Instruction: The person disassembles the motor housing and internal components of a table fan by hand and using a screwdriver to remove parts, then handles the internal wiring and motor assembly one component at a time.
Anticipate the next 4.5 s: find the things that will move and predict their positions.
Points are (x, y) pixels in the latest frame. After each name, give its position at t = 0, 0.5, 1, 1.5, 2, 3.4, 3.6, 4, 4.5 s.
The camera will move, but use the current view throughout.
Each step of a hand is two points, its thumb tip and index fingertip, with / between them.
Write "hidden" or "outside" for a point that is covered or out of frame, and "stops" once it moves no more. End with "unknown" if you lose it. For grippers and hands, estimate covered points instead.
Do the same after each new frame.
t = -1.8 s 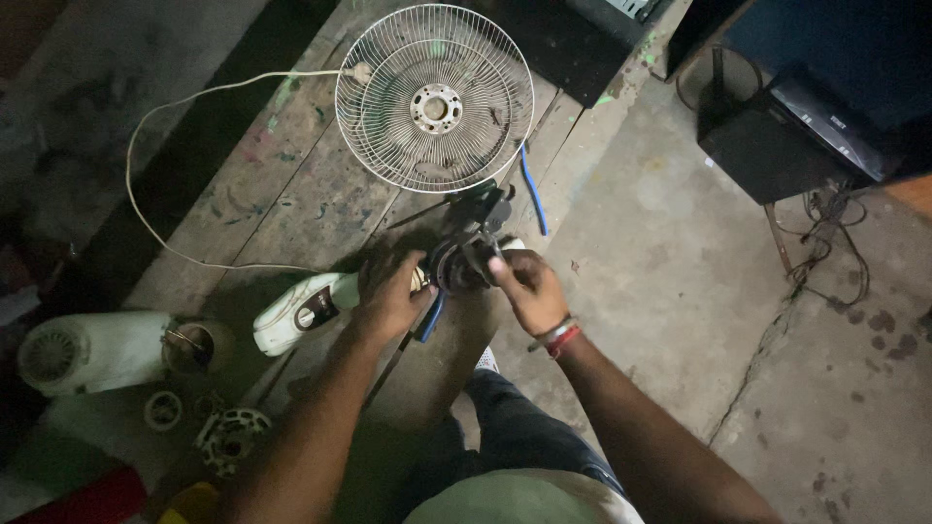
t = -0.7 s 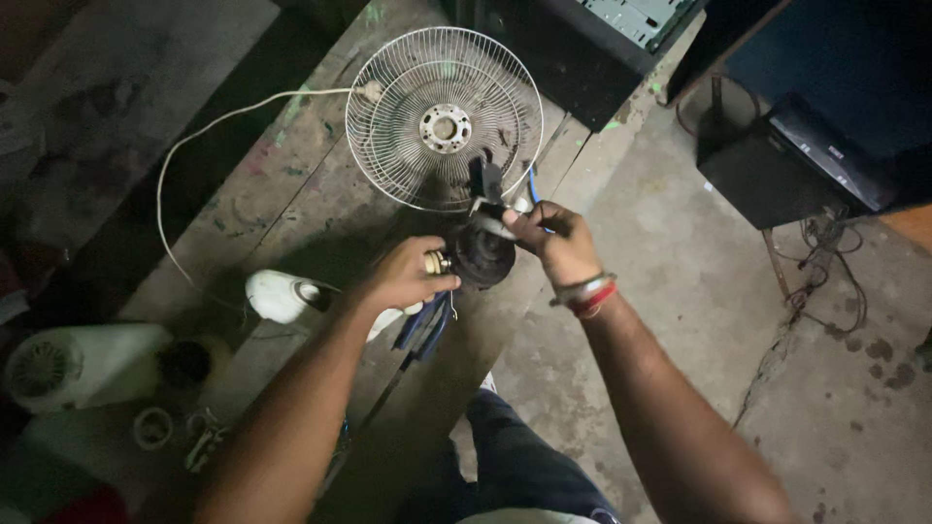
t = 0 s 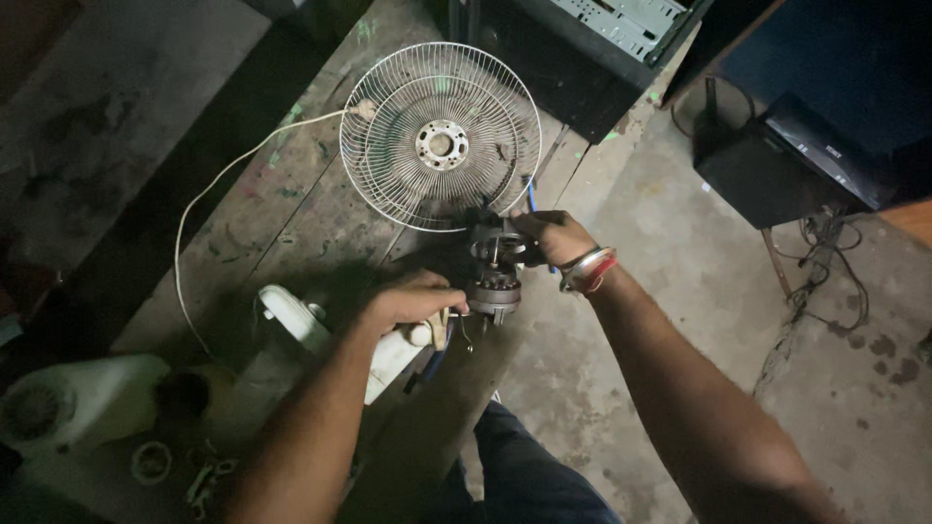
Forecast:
grey metal fan motor: (495, 293) (500, 297) (497, 293) (485, 298) (481, 306) (481, 318) (486, 312) (486, 315) (484, 325)
white plastic fan base: (300, 320) (303, 314) (303, 322) (301, 334) (305, 357) (333, 344) (342, 337) (346, 338) (317, 353)
metal motor end cover: (497, 242) (495, 240) (492, 240) (484, 263) (482, 266) (480, 263) (484, 260) (482, 258) (478, 269)
black oscillation gearbox: (484, 221) (487, 219) (475, 221) (466, 234) hidden hidden hidden hidden hidden
left hand: (462, 306)/(456, 316) (469, 302)/(469, 316) (469, 308)/(459, 314) (455, 320)/(446, 325) (466, 296)/(451, 252) (453, 274)/(468, 241) (466, 268)/(473, 240) (464, 264)/(466, 237) (451, 278)/(469, 244)
right hand: (514, 213)/(508, 233) (507, 203)/(503, 231) (507, 211)/(505, 235) (489, 308)/(511, 276) (465, 325)/(499, 293) (505, 319)/(513, 296) (490, 311)/(506, 293) (477, 316)/(500, 288) (460, 348)/(501, 300)

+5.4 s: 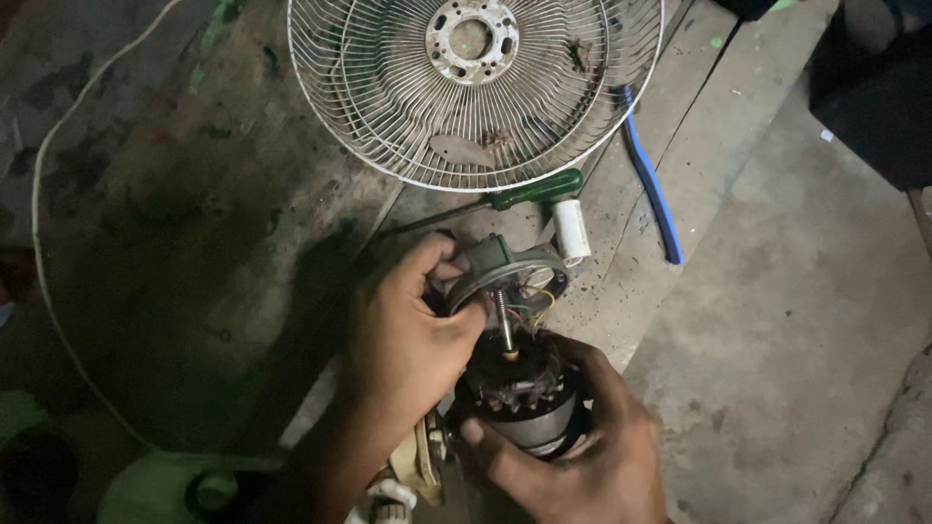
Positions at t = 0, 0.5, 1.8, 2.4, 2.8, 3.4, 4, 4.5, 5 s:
grey metal fan motor: (521, 399) (522, 382) (534, 384) (526, 389) (530, 398) (540, 401) (559, 398) (553, 401) (550, 418)
white plastic fan base: (197, 491) (197, 481) (210, 473) (216, 501) (219, 509) (227, 516) (227, 509) (242, 519) (234, 522)
metal motor end cover: (502, 277) (505, 277) (524, 293) (509, 290) (518, 300) (535, 305) (558, 332) (558, 331) (562, 338)
left hand: (479, 297)/(460, 254) (484, 300)/(456, 239) (508, 298)/(477, 256) (497, 297)/(485, 281) (495, 319)/(484, 285) (510, 330)/(513, 257) (537, 386)/(546, 297) (545, 365)/(561, 285) (565, 507)/(553, 291)
right hand: (478, 430)/(535, 341) (480, 417)/(522, 343) (504, 418)/(519, 382) (502, 440)/(514, 381) (502, 448)/(507, 383) (512, 452)/(518, 395) (524, 444)/(539, 376) (548, 429)/(585, 344) (551, 497)/(564, 449)

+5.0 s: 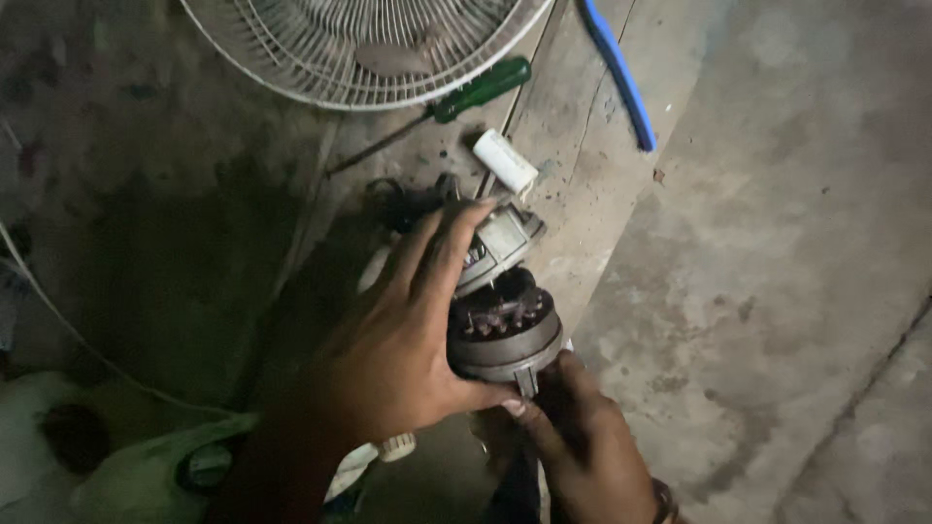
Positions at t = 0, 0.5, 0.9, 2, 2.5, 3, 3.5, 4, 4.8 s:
grey metal fan motor: (504, 332) (506, 353) (499, 350) (497, 354) (500, 360) (511, 355) (529, 342) stops
white plastic fan base: (182, 466) (186, 461) (183, 460) (162, 403) (165, 393) (186, 395) (199, 371) (209, 372) (220, 373)
metal motor end cover: (495, 247) (508, 269) (500, 266) (524, 285) (528, 299) (537, 314) stops
black oscillation gearbox: (415, 204) (415, 204) (415, 204) (418, 190) (467, 177) (518, 174) (527, 164) (510, 168) (504, 168)
left hand: (515, 414)/(478, 198) (497, 422)/(504, 226) (501, 417)/(497, 219) (512, 411)/(474, 251) (504, 418)/(486, 242) (508, 418)/(522, 271) (508, 411)/(534, 345) (520, 427)/(526, 311) (525, 423)/(521, 297)
right hand: (519, 405)/(532, 360) (519, 434)/(508, 402) (509, 427)/(505, 397) (542, 310)/(552, 251) (546, 336)/(565, 277) (528, 361)/(563, 285) (532, 371)/(570, 311) (568, 353)/(564, 301) (544, 369)/(574, 309)

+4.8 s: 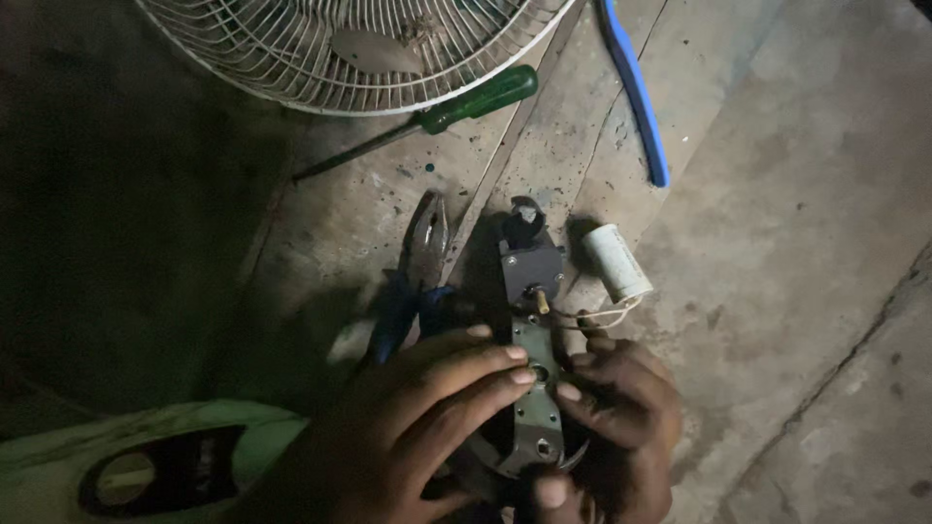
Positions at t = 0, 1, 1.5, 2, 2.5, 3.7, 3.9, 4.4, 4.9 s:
grey metal fan motor: (517, 429) (465, 390) (377, 401) (361, 358) (331, 377) (365, 389) (376, 406) (387, 383) (358, 378)
white plastic fan base: (138, 466) outside outside outside outside outside outside outside outside
metal motor end cover: (537, 393) (485, 340) (389, 356) (363, 335) (332, 347) (378, 382) (396, 401) (428, 395) (412, 399)
black oscillation gearbox: (530, 262) (470, 206) (392, 191) (349, 186) (293, 192) (356, 231) (373, 248) (399, 240) (411, 194)
left hand: (507, 509)/(521, 380) (469, 450)/(468, 308) (370, 440)/(385, 350) (310, 400)/(330, 340) (345, 466)/(280, 366) (346, 451)/(308, 399) (363, 506)/(309, 380) (404, 421)/(298, 338) (375, 478)/(257, 325)
right hand: (540, 473)/(574, 383) (557, 377)/(529, 306) (435, 387)/(426, 307) (373, 417)/(424, 297) (360, 421)/(397, 296) (409, 443)/(435, 386) (496, 407)/(477, 351) (459, 410)/(426, 352) (466, 414)/(450, 301)

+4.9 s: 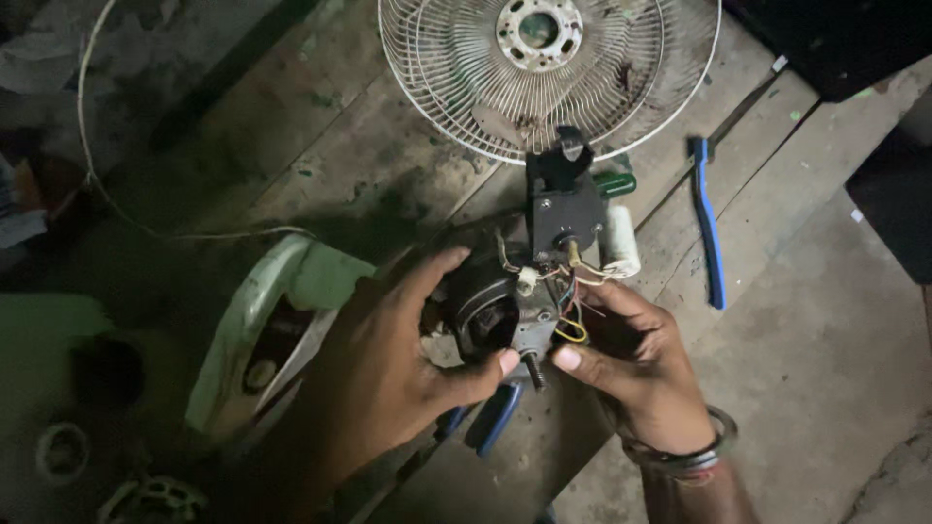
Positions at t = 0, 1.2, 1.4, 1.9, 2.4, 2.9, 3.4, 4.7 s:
grey metal fan motor: (498, 309) (466, 261) (468, 268) (468, 256) (469, 240) stops
white plastic fan base: (269, 335) (224, 324) (234, 329) (230, 320) (201, 311) (202, 309) (202, 309) (223, 320)
metal motor end cover: (530, 332) (492, 273) (492, 281) (493, 265) (490, 250) (489, 250) (491, 253) (495, 264)
black oscillation gearbox: (564, 208) (539, 193) (548, 210) (572, 199) (555, 169) (559, 179) (555, 177) (565, 216)
left hand: (506, 363)/(453, 256) (487, 310)/(429, 215) (476, 329)/(434, 230) (455, 326)/(435, 213) (454, 309)/(432, 180) (458, 307)/(465, 185) (478, 334)/(458, 189) (466, 290)/(430, 197)
right hand: (560, 356)/(560, 285) (528, 297)/(536, 270) (503, 302)/(531, 273) (520, 275)/(540, 263) (520, 230)/(518, 247) (528, 233)/(512, 255) (507, 258)/(515, 262) (496, 290)/(542, 273)

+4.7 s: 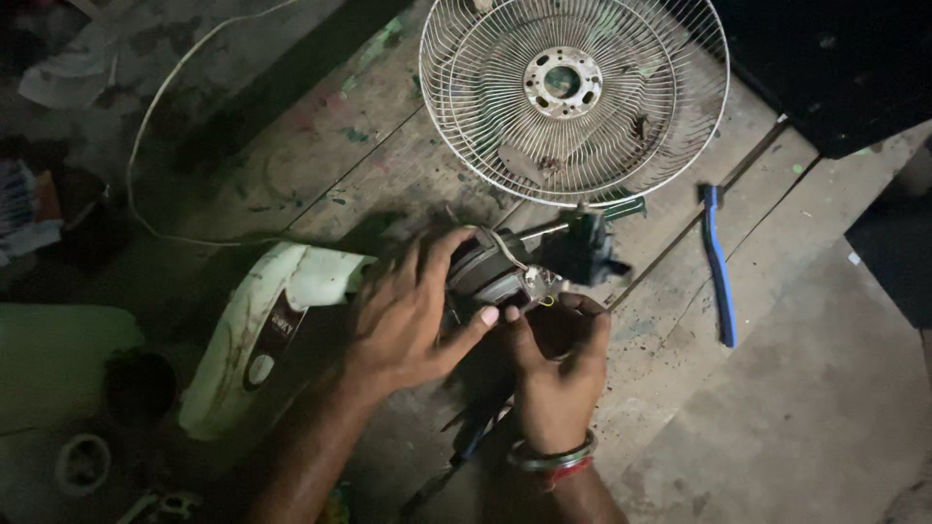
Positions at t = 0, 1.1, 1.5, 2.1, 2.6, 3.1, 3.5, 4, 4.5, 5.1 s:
grey metal fan motor: (489, 272) (487, 272) (484, 289) (470, 294) (467, 275) (451, 267) (457, 267) (460, 268) (460, 266) (459, 256)
white plastic fan base: (259, 335) (260, 338) (275, 362) (254, 348) (252, 348) (235, 343) (243, 342) (232, 336) (243, 334) (190, 345)
metal motor end cover: (517, 291) (513, 288) (505, 307) (495, 310) (492, 289) (485, 282) (489, 286) (488, 287) (488, 285) (485, 255)
black oscillation gearbox: (585, 249) (552, 332) (539, 365) (543, 351) (541, 327) (541, 296) (516, 311) (571, 232) (558, 217) (551, 171)
left hand: (491, 315)/(460, 226) (477, 312)/(454, 223) (432, 307)/(437, 264) (414, 291)/(409, 251) (477, 315)/(428, 216) (469, 289)/(422, 198) (466, 296)/(421, 205) (463, 284)/(435, 221) (463, 285)/(435, 228) (453, 243)/(437, 210)
right hand: (516, 316)/(560, 302) (506, 342)/(561, 303) (515, 362)/(564, 304) (512, 356)/(560, 308) (507, 318)/(556, 295) (522, 313)/(543, 265) (470, 380)/(562, 302) (622, 198)/(587, 220) (535, 307)/(562, 292) (507, 286)/(533, 296)

